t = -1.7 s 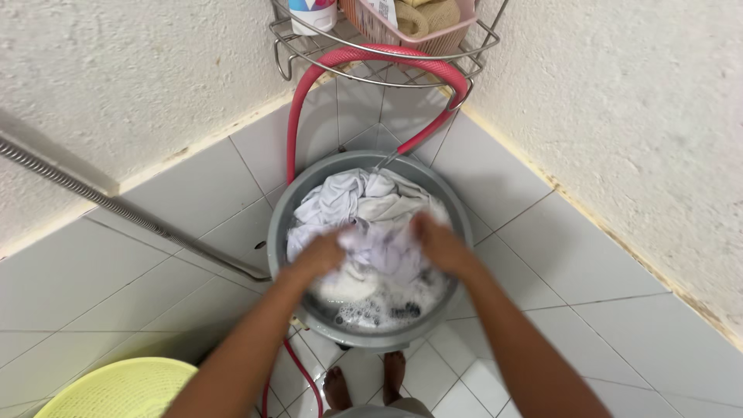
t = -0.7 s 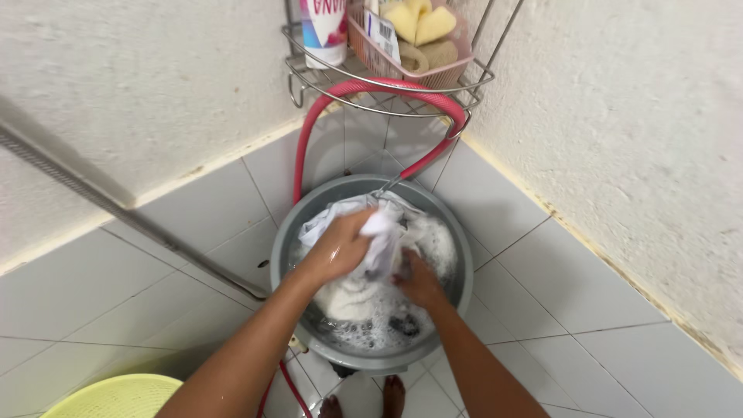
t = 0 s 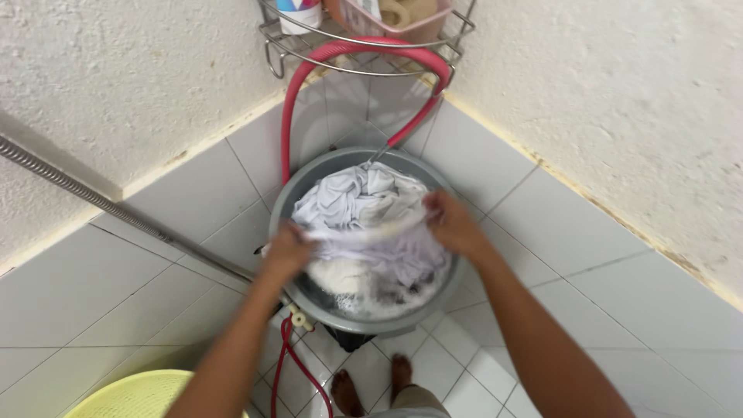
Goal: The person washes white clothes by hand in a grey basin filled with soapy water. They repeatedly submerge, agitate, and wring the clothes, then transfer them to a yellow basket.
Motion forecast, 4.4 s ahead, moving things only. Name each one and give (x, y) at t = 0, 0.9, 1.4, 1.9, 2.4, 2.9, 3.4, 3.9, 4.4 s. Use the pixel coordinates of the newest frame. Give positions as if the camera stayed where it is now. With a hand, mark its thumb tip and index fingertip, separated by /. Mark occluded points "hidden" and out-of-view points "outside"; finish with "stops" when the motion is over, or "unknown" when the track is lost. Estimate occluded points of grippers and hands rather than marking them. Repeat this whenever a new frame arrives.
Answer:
small white garment: (377, 250) (380, 241) (371, 233) (364, 256) (363, 263) (357, 268) (420, 136) (361, 260) (364, 291)
left hand: (319, 244)/(300, 231) (389, 231)/(371, 222) (330, 198)/(327, 206) (353, 225)/(375, 229) (357, 279)/(353, 267) (342, 245)/(333, 249) (337, 222)/(357, 227) (329, 242)/(325, 239) (351, 296)/(342, 292)
right hand: (429, 216)/(423, 199) (401, 265)/(405, 249) (413, 245)/(408, 229) (352, 262)/(359, 254) (369, 271)/(373, 259) (382, 267)/(381, 256) (448, 88)/(453, 56) (401, 254)/(397, 224) (378, 300)/(381, 273)

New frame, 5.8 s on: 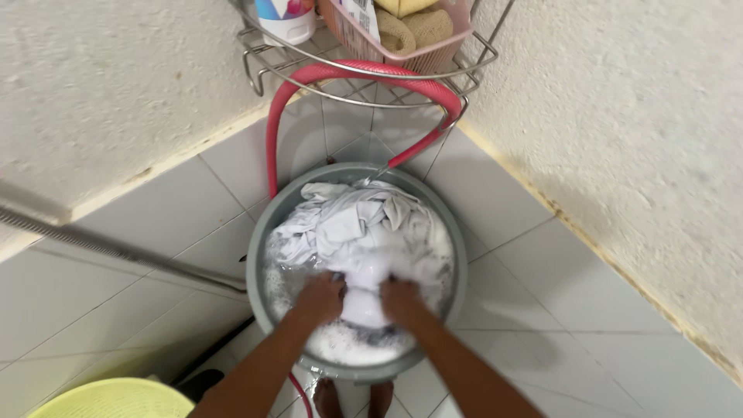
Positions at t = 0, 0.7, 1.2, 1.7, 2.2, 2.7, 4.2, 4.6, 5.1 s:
small white garment: (365, 296) (398, 264) (387, 240) (370, 244) (373, 258) (373, 254) outside stops
small white garment: hidden (289, 250) (289, 250) (289, 250) (289, 250) (289, 250) (328, 211) (332, 248) (386, 285)
left hand: (343, 294)/(345, 285) (407, 260)/(404, 227) (349, 298)/(328, 252) (332, 220)/(357, 200) (308, 244)/(370, 251) (374, 256)/(363, 241) (162, 407)/(151, 376) (298, 299)/(291, 256) (358, 279)/(353, 262)
right hand: (388, 297)/(390, 291) (397, 299)/(404, 245) (430, 232)/(411, 201) (442, 258)/(393, 232) (406, 241)/(399, 203) (377, 219)/(349, 224) (325, 232)/(336, 226) (359, 167)/(371, 200) (436, 305)/(434, 272)

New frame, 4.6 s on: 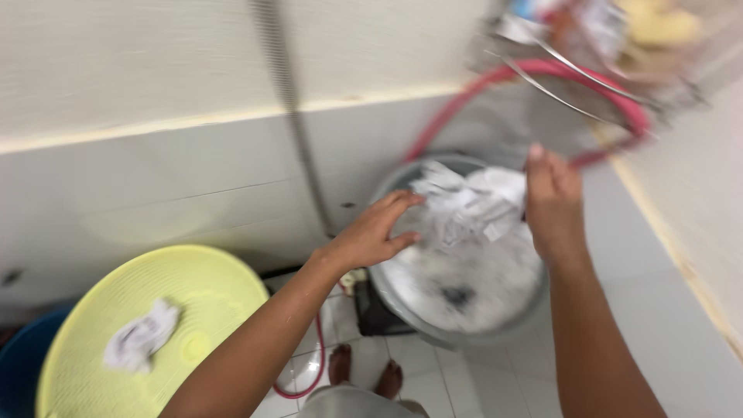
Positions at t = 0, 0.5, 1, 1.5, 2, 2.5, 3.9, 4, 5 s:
small white garment: (482, 203) (462, 273) (445, 282) (548, 214) (436, 280) (472, 254) (466, 276) (484, 259) (485, 240)
left hand: (415, 239)/(419, 205) (437, 258)/(435, 244) (443, 285)/(444, 268) (479, 214)/(512, 158) (408, 286)/(424, 267) (477, 232)/(504, 207) (463, 253)/(476, 236) (499, 231)/(507, 214) (456, 221)/(474, 215)
right hand: (530, 151)/(523, 182) (499, 310)/(507, 282) (447, 312)/(444, 291) (625, 213)/(619, 194) (443, 304)/(454, 269) (452, 294)/(472, 249) (485, 292)/(487, 269) (488, 295)/(501, 256) (530, 266)/(504, 235)

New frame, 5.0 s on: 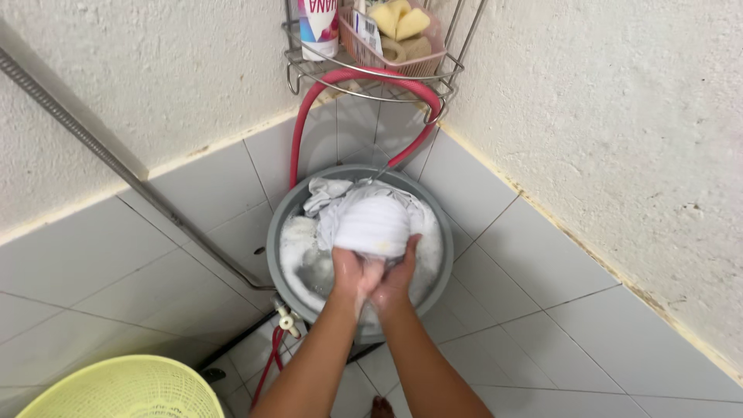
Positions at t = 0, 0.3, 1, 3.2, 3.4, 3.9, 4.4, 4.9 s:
small white garment: (374, 226) (405, 217) (394, 247) outside stops
large white shirt: (354, 197) (354, 197) (354, 197) (411, 126) (360, 227) (370, 238) (367, 253) (374, 210)
left hand: (348, 221)/(363, 210) (363, 258)/(367, 255) (405, 257)/(406, 241) (338, 212)/(332, 199) (296, 208)/(307, 201) (353, 301)/(365, 264) (362, 279)/(354, 262) (392, 146)/(393, 152)
right hand: (419, 233)/(392, 216) (416, 197)/(401, 187) (351, 225)/(342, 222) outside (438, 178)/(438, 186) (380, 300)/(378, 273) (389, 308)/(386, 284) (357, 250)/(381, 231)

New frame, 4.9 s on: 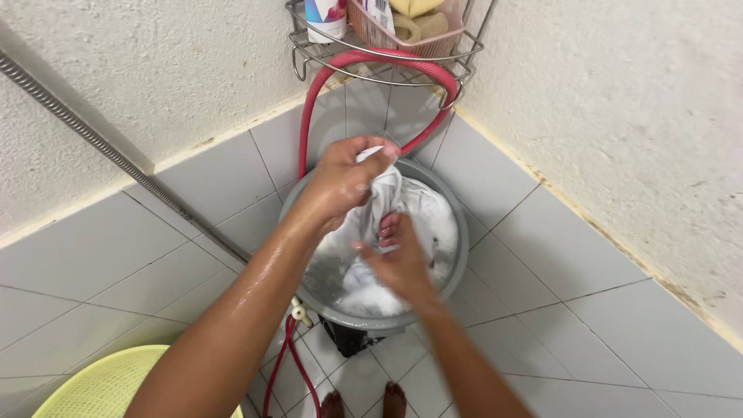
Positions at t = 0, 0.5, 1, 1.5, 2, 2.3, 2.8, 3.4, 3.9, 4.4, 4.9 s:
large white shirt: (377, 215) (378, 218) (429, 178) (406, 177) (373, 242) (378, 244) (375, 251) (379, 242) (357, 240) (379, 241) (365, 242)
left hand: (396, 146)/(397, 150) (314, 139)/(313, 135) (383, 225)/(359, 208) (362, 230)/(364, 220) (372, 218)/(365, 215) (342, 223)/(346, 214) (370, 229)/(380, 202) (370, 225)/(382, 209) (280, 204)/(307, 197) (339, 268)/(354, 225) (349, 267)/(357, 245)
right hand: (360, 252)/(385, 231) (444, 224)/(439, 226) (511, 45)/(476, 52) (479, 90)/(454, 89) (387, 223)/(383, 218) (406, 208)/(406, 204) (389, 228)/(391, 217) (383, 250)/(384, 230) (419, 252)/(415, 235) (414, 250)/(413, 223) (386, 276)/(383, 265)

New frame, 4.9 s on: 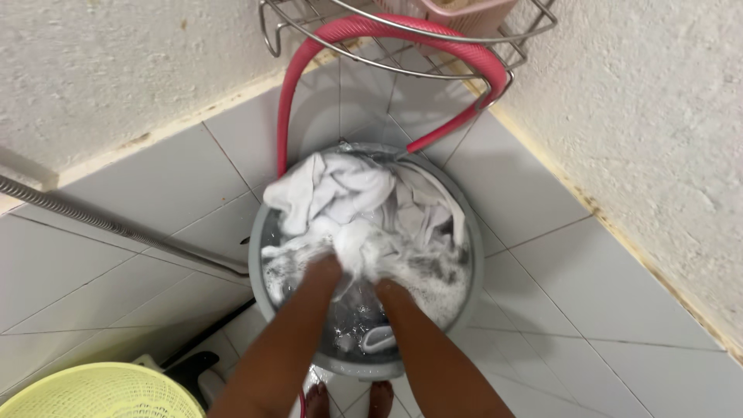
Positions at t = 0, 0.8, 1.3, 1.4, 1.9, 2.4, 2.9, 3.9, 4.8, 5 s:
large white shirt: (358, 238) (431, 222) (449, 176) (408, 233) (360, 257) (369, 277) (455, 154) (364, 258) (295, 114) (321, 268)
left hand: (338, 268)/(348, 242) (255, 130)/(329, 42) outside (284, 174)/(324, 106) (339, 298)/(341, 283) (326, 310)/(336, 303) (216, 49)/outside (349, 305)/(349, 302) unknown
right hand: (379, 277)/(376, 264) (610, 136)/(637, 59) outside (557, 191)/(553, 104) (373, 309)/(375, 282) (400, 295)/(394, 270) (714, 47)/outside (382, 290)/(379, 255) (397, 237)/(405, 217) (454, 182)/(423, 173)

